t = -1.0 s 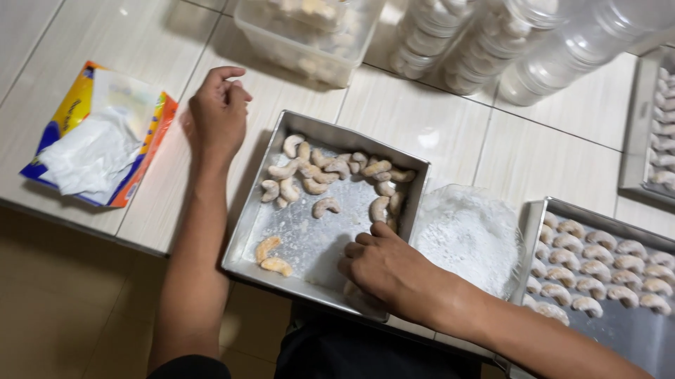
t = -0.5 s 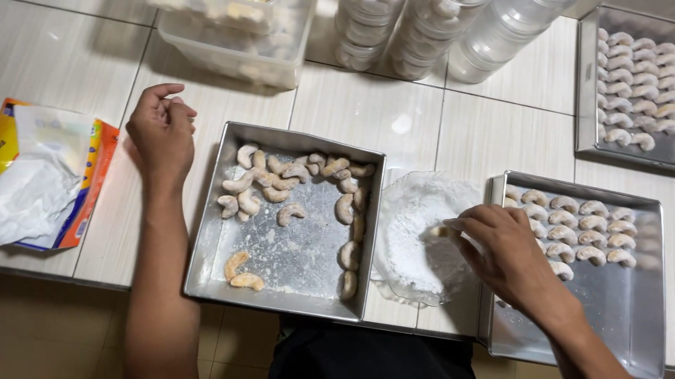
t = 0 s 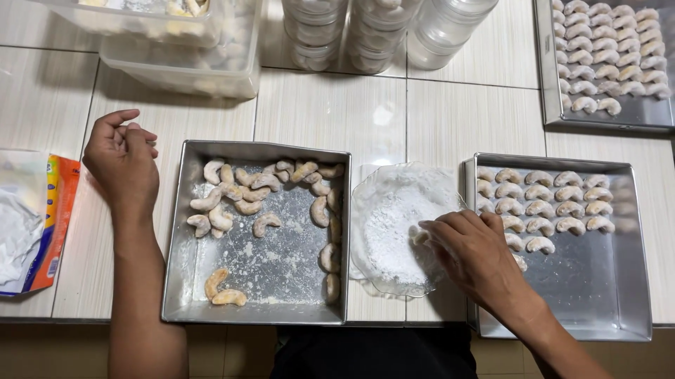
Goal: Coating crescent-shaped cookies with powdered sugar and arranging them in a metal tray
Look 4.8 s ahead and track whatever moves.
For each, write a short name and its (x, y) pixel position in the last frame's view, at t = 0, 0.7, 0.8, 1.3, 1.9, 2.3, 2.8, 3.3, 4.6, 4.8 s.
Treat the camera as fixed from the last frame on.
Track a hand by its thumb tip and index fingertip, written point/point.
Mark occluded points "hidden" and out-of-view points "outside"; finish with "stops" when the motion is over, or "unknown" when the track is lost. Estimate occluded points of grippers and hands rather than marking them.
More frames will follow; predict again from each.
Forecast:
crescent-shaped cookie: (420, 237) (419, 248) (416, 250) (389, 248) (393, 260) (395, 261) (397, 259) (395, 259) (412, 251) (405, 255)
right hand: (431, 248)/(423, 228) (433, 256)/(429, 250) (430, 259)/(426, 254) (390, 258)/(389, 248) (412, 266)/(390, 258) (412, 272)/(397, 256) (412, 261)/(401, 253) (416, 270)/(397, 251) (416, 258)/(415, 253) (426, 259)/(410, 249)

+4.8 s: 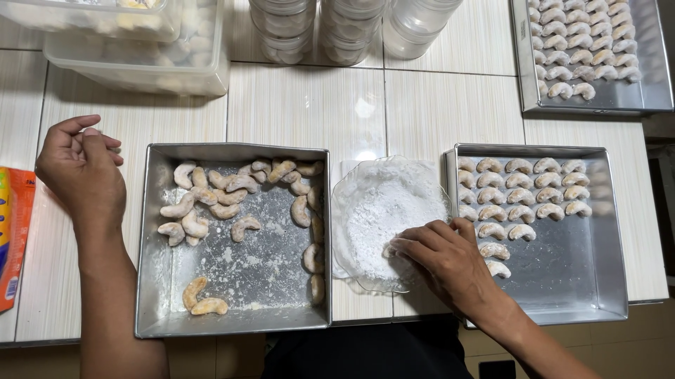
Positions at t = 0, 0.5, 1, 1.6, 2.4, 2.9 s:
crescent-shaped cookie: (390, 249) (394, 246) (392, 246) (391, 237) (398, 236) (404, 233)
left hand: (87, 138)/(99, 122) (86, 136)/(99, 121) (87, 135)/(101, 123) (90, 136)/(101, 122) (84, 137)/(87, 118) (78, 137)/(97, 148)
right hand: (411, 252)/(395, 244) (419, 253)/(399, 242) (407, 254)/(402, 243) (403, 245)/(399, 227) (413, 236)/(402, 227) (414, 232)/(406, 222)

